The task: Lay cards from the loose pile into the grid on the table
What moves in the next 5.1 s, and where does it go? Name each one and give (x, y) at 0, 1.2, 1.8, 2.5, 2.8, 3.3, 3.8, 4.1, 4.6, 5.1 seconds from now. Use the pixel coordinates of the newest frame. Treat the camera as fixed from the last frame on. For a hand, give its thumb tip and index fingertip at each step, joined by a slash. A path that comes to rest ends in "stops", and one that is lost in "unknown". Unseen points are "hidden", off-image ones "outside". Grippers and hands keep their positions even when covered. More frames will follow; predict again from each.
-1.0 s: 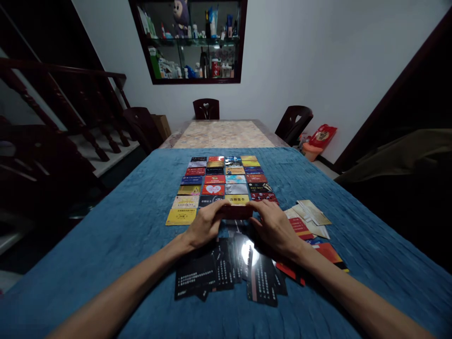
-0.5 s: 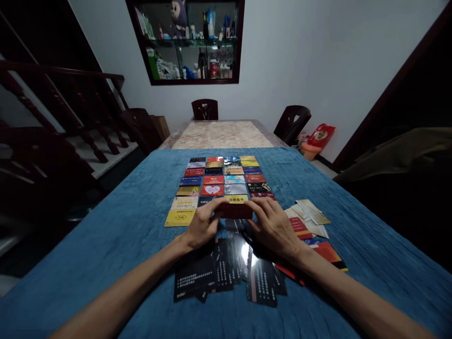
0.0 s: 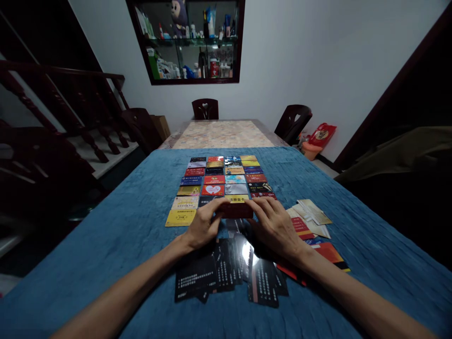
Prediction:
red card: (237, 210) (215, 189) (195, 170) stops
left hand: (222, 213)/(232, 202) (205, 197)/(214, 181) (187, 176)/(193, 171) (189, 174)/(192, 173) (188, 175)/(192, 173) (188, 174)/(193, 173) (188, 174)/(192, 173) (187, 173)/(191, 172) (207, 189)/(211, 192) (234, 228)/(239, 222)
right hand: (251, 214)/(242, 201) (230, 196)/(224, 181) (205, 176)/(203, 172) (202, 174)/(203, 172) (202, 174)/(202, 172) (205, 175)/(204, 174) (204, 175)/(202, 173) (209, 176)/(206, 173) (228, 183)/(226, 185) (255, 202)/(251, 205)

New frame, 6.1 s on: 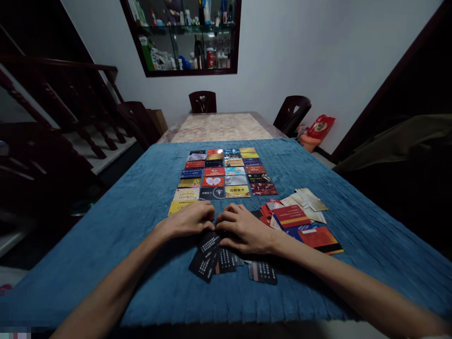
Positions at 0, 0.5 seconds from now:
left hand: (211, 225)/(209, 224) (221, 238)/(215, 233)

